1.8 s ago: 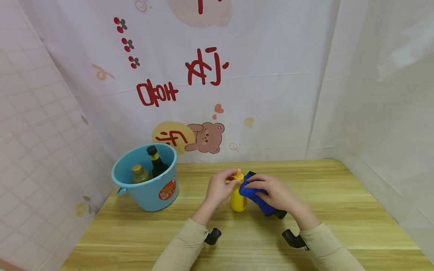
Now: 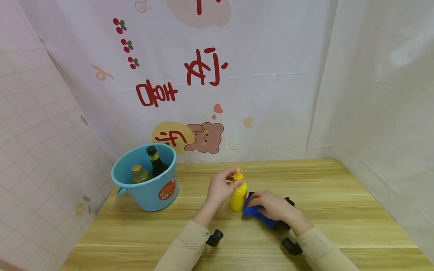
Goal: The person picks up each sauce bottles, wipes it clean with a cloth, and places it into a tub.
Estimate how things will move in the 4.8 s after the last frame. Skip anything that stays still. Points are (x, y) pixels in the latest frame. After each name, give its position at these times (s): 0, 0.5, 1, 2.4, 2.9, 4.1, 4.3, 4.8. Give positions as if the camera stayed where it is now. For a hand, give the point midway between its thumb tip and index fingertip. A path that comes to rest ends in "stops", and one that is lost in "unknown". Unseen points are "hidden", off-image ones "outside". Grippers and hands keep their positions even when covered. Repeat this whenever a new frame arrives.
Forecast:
blue and black cloth: (264, 212) (267, 208) (267, 194) (263, 206) (263, 211) (260, 191) (259, 193) (263, 197)
right hand: (254, 210) (260, 203) (261, 189) (254, 202) (253, 208) (252, 187) (251, 189) (254, 192)

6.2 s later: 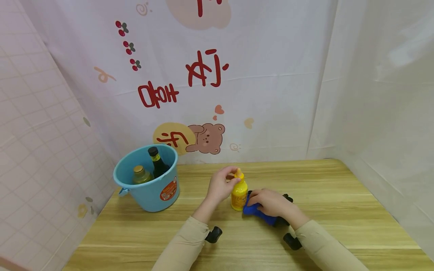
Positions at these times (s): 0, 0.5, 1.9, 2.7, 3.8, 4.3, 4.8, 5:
yellow squeeze bottle: (239, 193) (240, 193) (232, 185) (188, 150) (148, 160) (153, 169) (154, 172) (155, 173)
blue and black cloth: (264, 212) (265, 212) (294, 201) (298, 198) (296, 197) (295, 198) stops
left hand: (241, 175) (241, 175) (233, 172) (181, 132) (138, 144) (149, 159) (154, 172) (154, 174)
right hand: (254, 209) (255, 209) (288, 195) (292, 192) (291, 191) (289, 193) stops

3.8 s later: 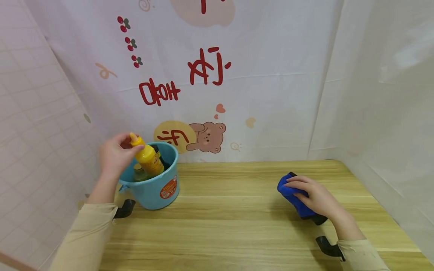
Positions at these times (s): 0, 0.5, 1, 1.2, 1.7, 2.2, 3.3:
yellow squeeze bottle: (149, 158) (153, 167) (154, 170) (155, 171) (155, 173) (152, 175) hidden
blue and black cloth: (297, 197) (295, 199) (295, 200) (294, 200) (292, 199) (286, 199) (263, 208)
left hand: (139, 141) (149, 157) (154, 170) (154, 173) (153, 174) (154, 167) (185, 169)
right hand: (292, 191) (290, 193) (290, 194) (289, 195) (287, 194) (281, 194) (254, 205)

